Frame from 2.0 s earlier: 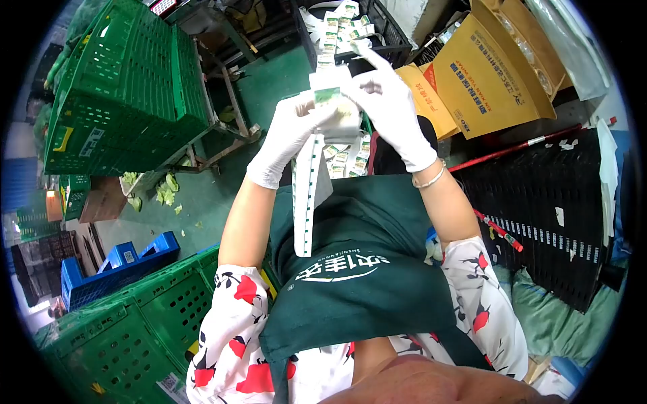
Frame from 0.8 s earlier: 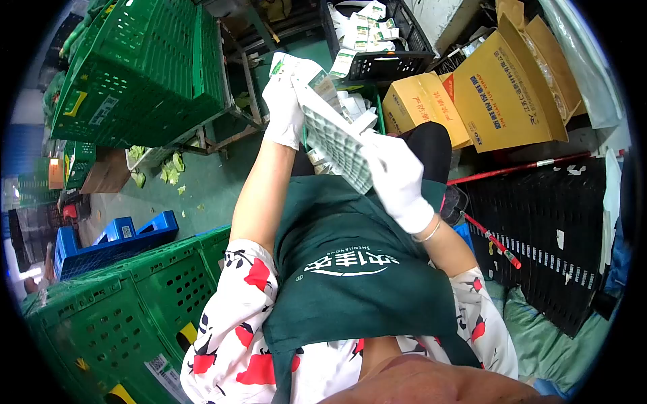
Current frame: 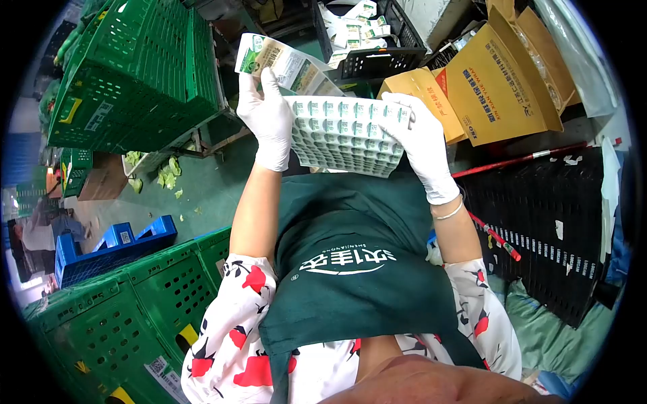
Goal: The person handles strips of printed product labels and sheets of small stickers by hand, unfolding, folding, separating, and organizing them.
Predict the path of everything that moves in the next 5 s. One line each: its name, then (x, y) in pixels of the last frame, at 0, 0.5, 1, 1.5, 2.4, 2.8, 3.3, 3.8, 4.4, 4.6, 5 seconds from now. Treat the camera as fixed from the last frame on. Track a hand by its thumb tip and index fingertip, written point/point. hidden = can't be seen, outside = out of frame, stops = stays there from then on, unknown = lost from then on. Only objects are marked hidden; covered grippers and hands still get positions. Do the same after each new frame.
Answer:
long strip of printed product labels: (288, 67) (286, 60) (295, 57) (321, 68) (357, 93) (342, 107) (353, 103) (353, 94) (344, 94) (355, 104) (338, 87)
white sheet of small green stickers: (346, 133) (346, 131) (342, 135) (317, 153) (328, 185) (328, 180) (330, 189) (332, 184) (329, 179) (335, 187) (333, 175)
left hand: (270, 69)/(261, 55) (263, 59)/(257, 46) (271, 52)/(265, 40) (309, 67)/(313, 58) (356, 100)/(360, 86) (340, 89)/(345, 83) (355, 106)/(359, 96) (352, 97)/(357, 88) (344, 92)/(348, 81) (356, 105)/(360, 91) (336, 83)/(339, 70)
right hand: (384, 118)/(386, 101) (386, 117)/(389, 123) (381, 116)/(363, 94) (421, 87)/(406, 86) (382, 80)/(376, 83) (356, 120)/(361, 123) (364, 80)/(378, 74) (373, 87)/(380, 72) (379, 99)/(378, 80) (362, 88)/(366, 67) (372, 107)/(373, 91)

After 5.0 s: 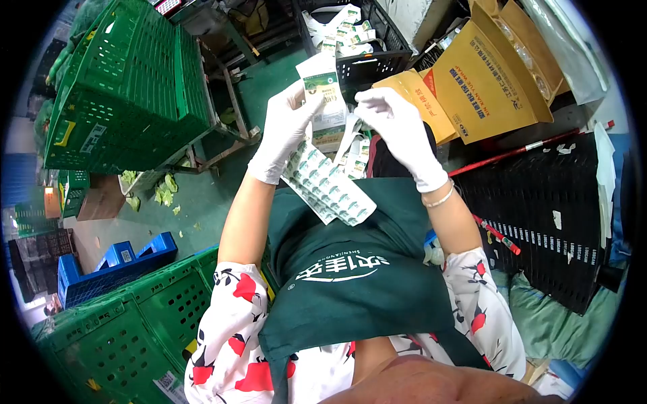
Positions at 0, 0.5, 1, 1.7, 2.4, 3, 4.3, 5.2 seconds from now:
long strip of printed product labels: (325, 99) (343, 113) (309, 79) (304, 73) (341, 119) (341, 99) (350, 108) (350, 112)
white sheet of small green stickers: (326, 186) (332, 195) (328, 163) (328, 160) (306, 199) (321, 192) (321, 195) (317, 198)
left hand: (323, 95)/(325, 81) (341, 110)/(346, 102) (301, 76)/(306, 70) (296, 73)/(292, 66) (337, 110)/(342, 94) (346, 107)/(347, 98) (347, 112)/(351, 98) (346, 118)/(351, 110)
right hand: (359, 116)/(360, 101) (347, 96)/(350, 73) (357, 155)/(359, 146) (340, 134)/(320, 113) (347, 100)/(349, 110) (347, 96)/(360, 93) (361, 92)/(366, 74) (354, 96)/(360, 68)

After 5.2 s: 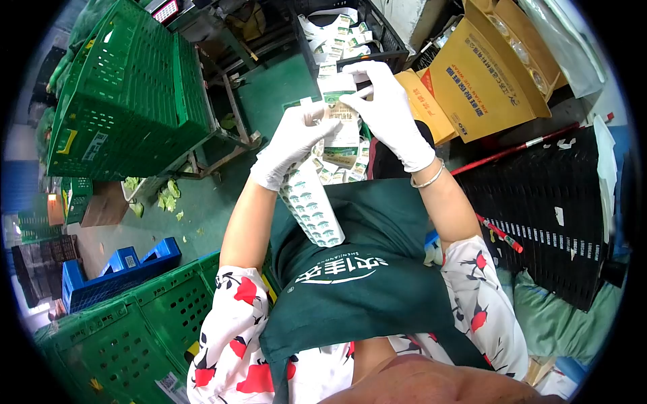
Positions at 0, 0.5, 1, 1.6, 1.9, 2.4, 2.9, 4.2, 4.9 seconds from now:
long strip of printed product labels: (341, 116) (324, 80) (310, 73) (309, 74) (342, 99) (334, 124) (339, 112) (276, 95) (267, 82)
white sheet of small green stickers: (310, 202) (328, 173) (336, 172) (331, 165) (312, 192) (312, 194) (306, 196) (312, 148) (325, 153)
left hand: (336, 122)/(342, 114) (314, 84)/(319, 76) (305, 85)/(301, 69) (302, 81)/(301, 69) (338, 108)/(343, 95) (316, 94)/(329, 91) (335, 120)/(339, 105) (258, 86)/(261, 82) (250, 85)/(253, 78)
right hand: (344, 99)/(348, 71) (317, 148)/(326, 131) (328, 129)/(329, 115) (335, 123)/(334, 114) (349, 86)/(377, 44) (341, 114)/(355, 63) (343, 99)/(360, 66) (343, 158)/(353, 126) (360, 134)/(360, 127)

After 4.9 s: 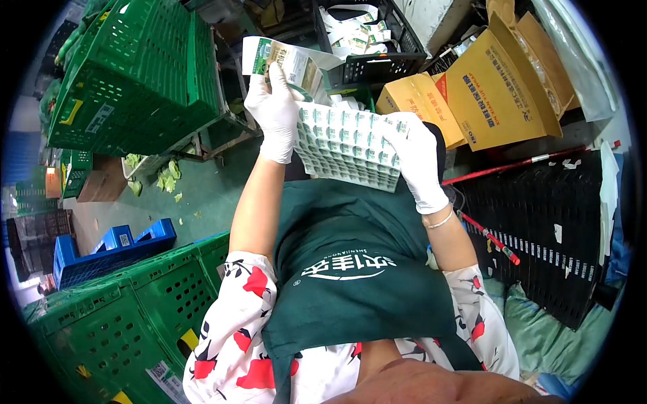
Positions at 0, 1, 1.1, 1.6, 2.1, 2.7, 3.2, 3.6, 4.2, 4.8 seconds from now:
long strip of printed product labels: (293, 67) (302, 67) (312, 73) (355, 104) (357, 90) (342, 89) (342, 102) (360, 101) (353, 98) (315, 64)
white sheet of small green stickers: (347, 144) (345, 147) (334, 145) (318, 197) (320, 197) (317, 197) (315, 194) (316, 207) (318, 202) (329, 170)
left hand: (276, 67)/(279, 60) (282, 57)/(279, 47) (294, 60)/(298, 55) (354, 94)/(361, 90) (355, 96)/(357, 78) (344, 92)/(346, 81) (331, 79)/(339, 70) (352, 100)/(357, 81) (349, 97)/(355, 84) (308, 59)/(307, 49)
right hand: (384, 130)/(383, 123) (387, 141)/(375, 126) (413, 120)/(403, 102) (364, 96)/(359, 105) (366, 77)/(370, 80) (380, 77)/(377, 75) (354, 117)/(358, 121) (367, 80)/(379, 62) (388, 90)/(387, 70) (355, 148)/(360, 120)

